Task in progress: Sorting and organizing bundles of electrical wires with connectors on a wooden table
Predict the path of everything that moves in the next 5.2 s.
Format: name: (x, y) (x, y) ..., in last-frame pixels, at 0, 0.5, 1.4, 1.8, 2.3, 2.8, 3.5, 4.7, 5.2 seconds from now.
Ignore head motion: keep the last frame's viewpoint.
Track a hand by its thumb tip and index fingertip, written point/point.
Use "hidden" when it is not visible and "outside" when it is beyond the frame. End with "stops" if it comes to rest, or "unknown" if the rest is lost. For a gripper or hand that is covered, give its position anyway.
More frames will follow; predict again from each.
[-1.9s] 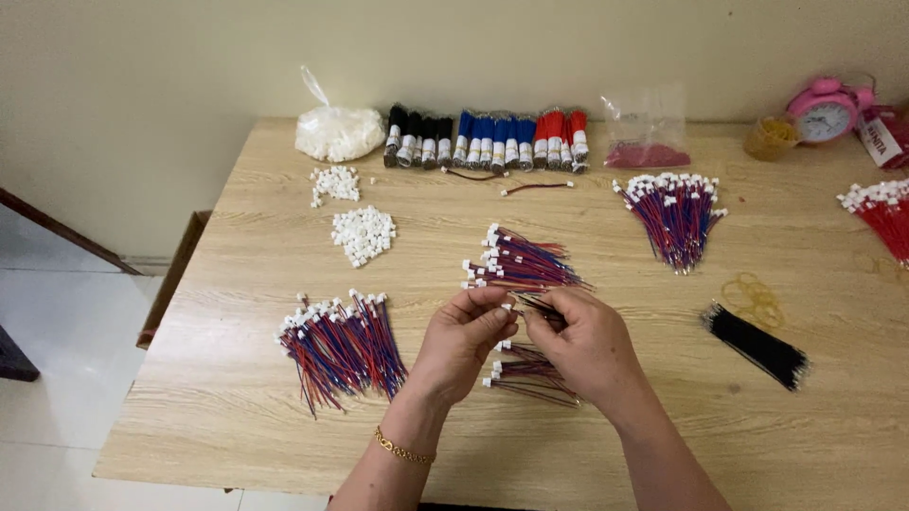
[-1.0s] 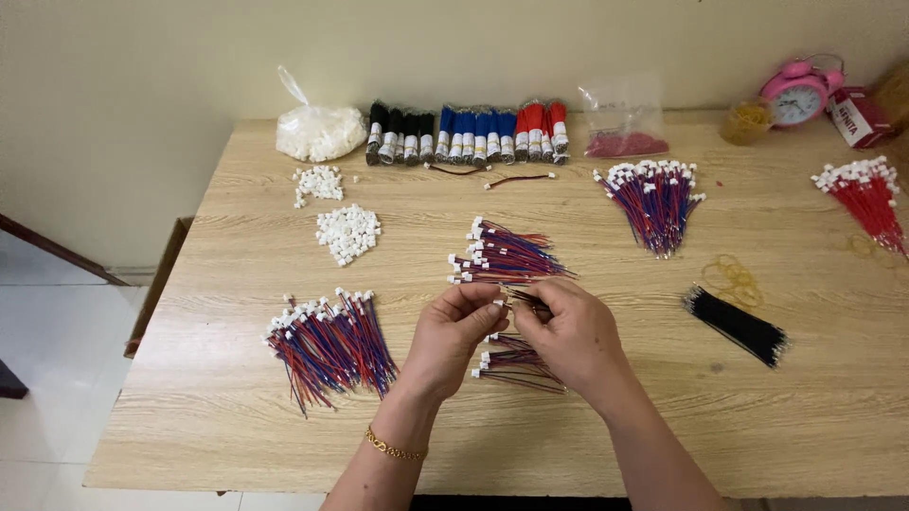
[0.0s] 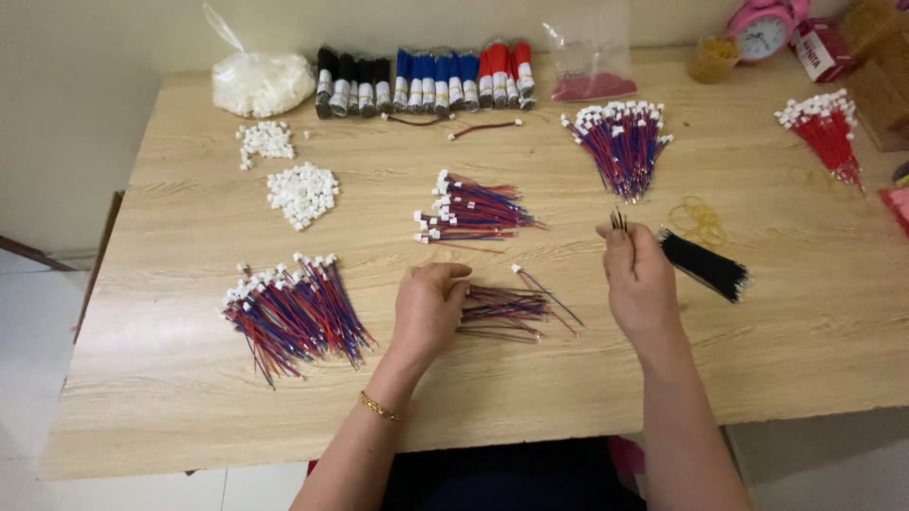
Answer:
small bunch of black wires: (621, 227) (563, 259) (526, 265) (518, 261) (516, 261) (512, 265) (517, 264) (513, 266) (527, 254)
wire lead with white connector: (547, 295) (535, 280) (499, 267) (490, 266) (482, 261) (483, 267) (488, 267) (490, 270) (499, 288)
left hand: (466, 282)/(470, 270) (516, 275)/(514, 269) (498, 265)/(495, 258) (488, 264)/(490, 261) (470, 263)/(478, 249) (474, 267)/(479, 251) (477, 267)/(481, 250) (490, 273)/(490, 255) (477, 288)/(480, 281)
right hand: (616, 231)/(600, 239) (551, 264)/(547, 267) (515, 269)/(510, 270) (504, 267)/(500, 266) (502, 265)/(504, 262) (496, 270)/(503, 264) (499, 269)/(506, 266) (502, 277)/(506, 270) (515, 251)/(516, 266)

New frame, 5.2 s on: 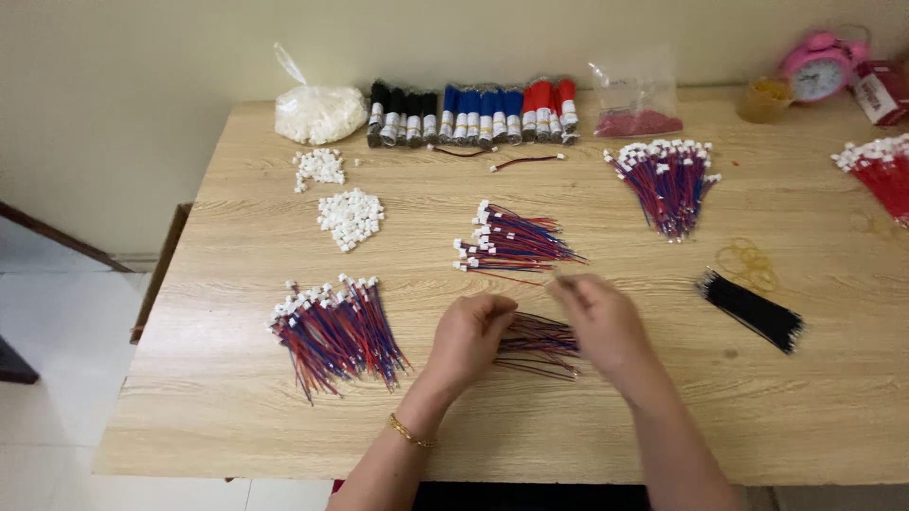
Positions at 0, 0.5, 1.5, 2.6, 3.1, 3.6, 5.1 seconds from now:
small bunch of black wires: (567, 285) (564, 264) (541, 275) (541, 281) (543, 287) (547, 288) (550, 267)
wire lead with white connector: hidden (499, 263) (511, 269) (519, 278) (517, 286) (521, 289) (528, 294)
left hand: (513, 315)/(517, 309) (461, 268)/(460, 257) (484, 274)/(494, 260) (501, 286)/(508, 270) (504, 288)/(509, 273) (510, 290)/(514, 276) (472, 265)/(467, 259)
right hand: (555, 282)/(554, 296) (568, 268)/(561, 270) (533, 278)/(523, 273) (532, 283)/(529, 277) (527, 286)/(529, 282) (528, 285)/(535, 285) (544, 273)/(540, 276)

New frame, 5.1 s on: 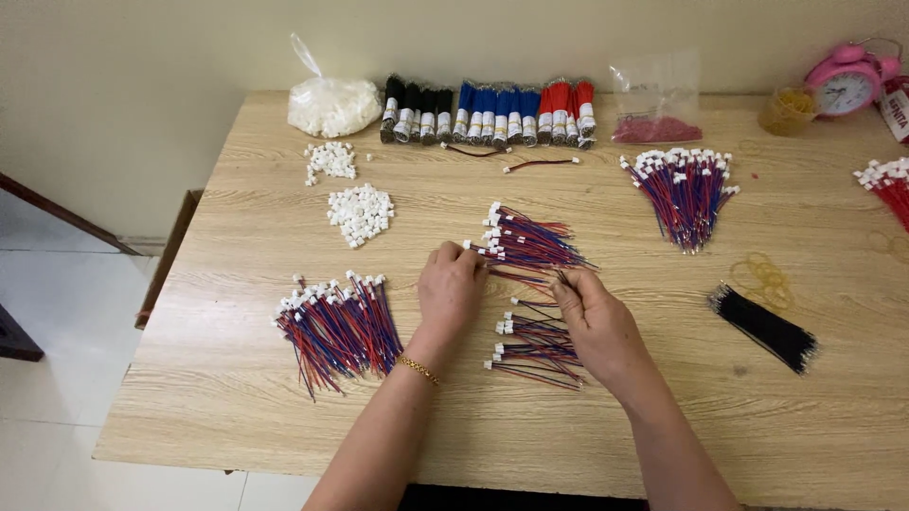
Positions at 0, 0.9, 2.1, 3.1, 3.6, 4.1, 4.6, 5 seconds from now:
small bunch of black wires: (565, 281) (522, 326) (549, 285) (549, 285) (543, 285) (533, 304) (541, 297) (541, 289)
wire lead with white connector: (518, 277) (506, 275) (527, 283) (537, 322) (536, 319) (520, 312) (535, 329) (535, 329)
left hand: (483, 273)/(479, 266) (477, 280)/(478, 274) (512, 291)/(512, 270) (508, 316)/(498, 282) (508, 316)/(498, 281) (513, 318)/(504, 284) (466, 282)/(458, 256) (464, 278)/(461, 272)
right hand: (559, 287)/(555, 289) (519, 332)/(517, 324) (532, 291)/(534, 288) (549, 286)/(547, 290) (540, 287)/(533, 284) (525, 312)/(525, 311) (538, 302)/(539, 306) (539, 293)/(537, 297)

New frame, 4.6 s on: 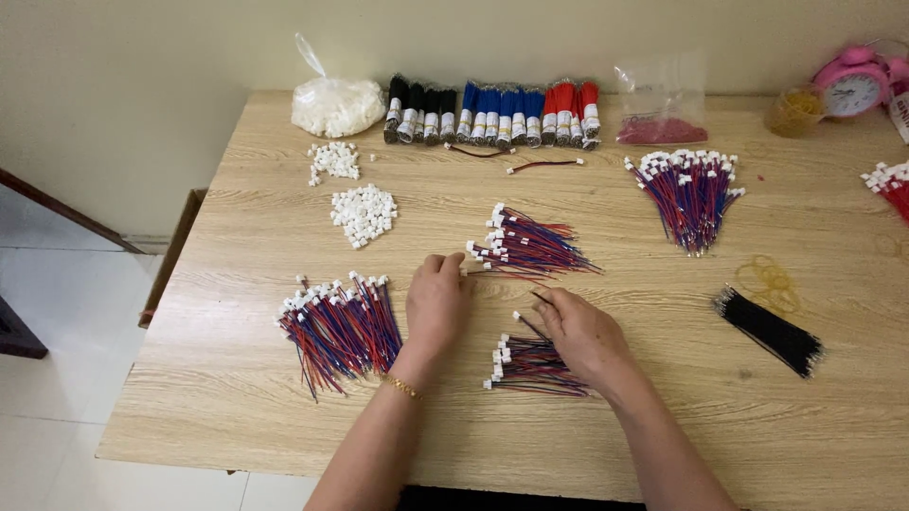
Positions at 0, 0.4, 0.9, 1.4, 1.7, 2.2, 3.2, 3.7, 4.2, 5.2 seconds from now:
wire lead with white connector: (506, 274) (505, 274) (501, 275) (523, 289) (528, 289) (525, 293) (529, 312) (549, 330) stops
wire lead with white connector: hidden hidden hidden hidden hidden hidden (509, 258) (509, 258) (507, 254) (535, 283)
left hand: (469, 284)/(460, 258) (467, 279)/(463, 273) (465, 283)/(457, 273) (514, 290)/(518, 282) (517, 292)/(520, 286) (508, 289)/(520, 277) (526, 302)/(534, 296) (492, 275)/(484, 265) (479, 268)/(480, 255) (521, 287)/(515, 276)
right hand: (541, 305)/(542, 309) (542, 296)/(540, 299) (537, 297)/(534, 291) (532, 295)/(526, 288) (538, 298)/(535, 295) (536, 297)/(537, 296) (533, 304)/(538, 303) (548, 302)/(546, 303) (548, 292)/(544, 294) (551, 285)/(549, 288)

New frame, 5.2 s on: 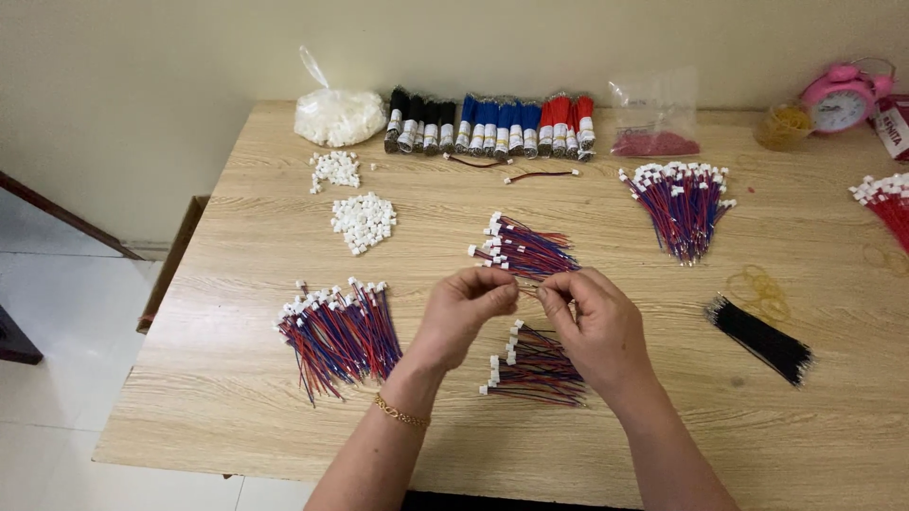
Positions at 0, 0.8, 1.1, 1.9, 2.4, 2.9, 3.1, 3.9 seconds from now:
small bunch of black wires: hidden hidden hidden hidden hidden (819, 279) (842, 274) (886, 276)
wire lead with white connector: (530, 287) (529, 295) (531, 296) (561, 326) (566, 347) stops
left hand: (516, 292)/(511, 280) (517, 294)/(523, 283) (520, 295)/(525, 286) (525, 323)/(530, 308) (555, 369)/(557, 342) (551, 362)/(555, 332) stops
right hand: (545, 289)/(543, 292) (541, 297)/(540, 298) (541, 300)/(541, 307) (727, 308)/(739, 302) (749, 309)/(758, 306) (826, 293)/(816, 275) (849, 287)/(836, 272) (874, 277)/(848, 275)

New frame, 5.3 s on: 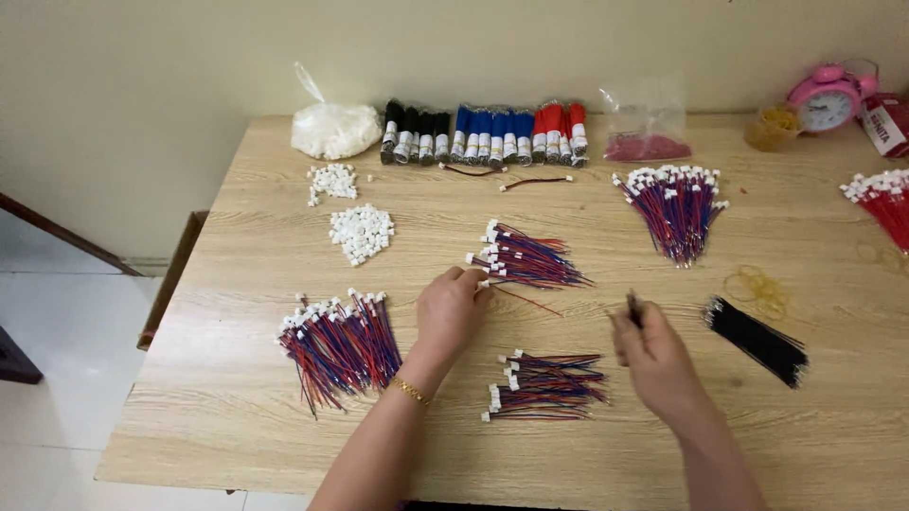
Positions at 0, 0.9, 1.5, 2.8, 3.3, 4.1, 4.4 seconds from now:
small bunch of black wires: (635, 311) (585, 303) (571, 309) (552, 310) (618, 264) (567, 297) (561, 299)
wire lead with white connector: (521, 297) (534, 303) (533, 309) (526, 324) (544, 341) stops
left hand: (490, 290)/(480, 284) (510, 297)/(518, 286) (516, 309)/(523, 298) (522, 314)/(525, 304) (493, 309)/(493, 302) (476, 295)/(477, 285) (493, 295)/(499, 283)
right hand: (618, 320)/(611, 327) (558, 306)/(556, 301) (546, 310)/(547, 306) (532, 312)/(536, 316) (622, 271)/(611, 271) (548, 304)/(545, 294) (542, 303)/(537, 293)

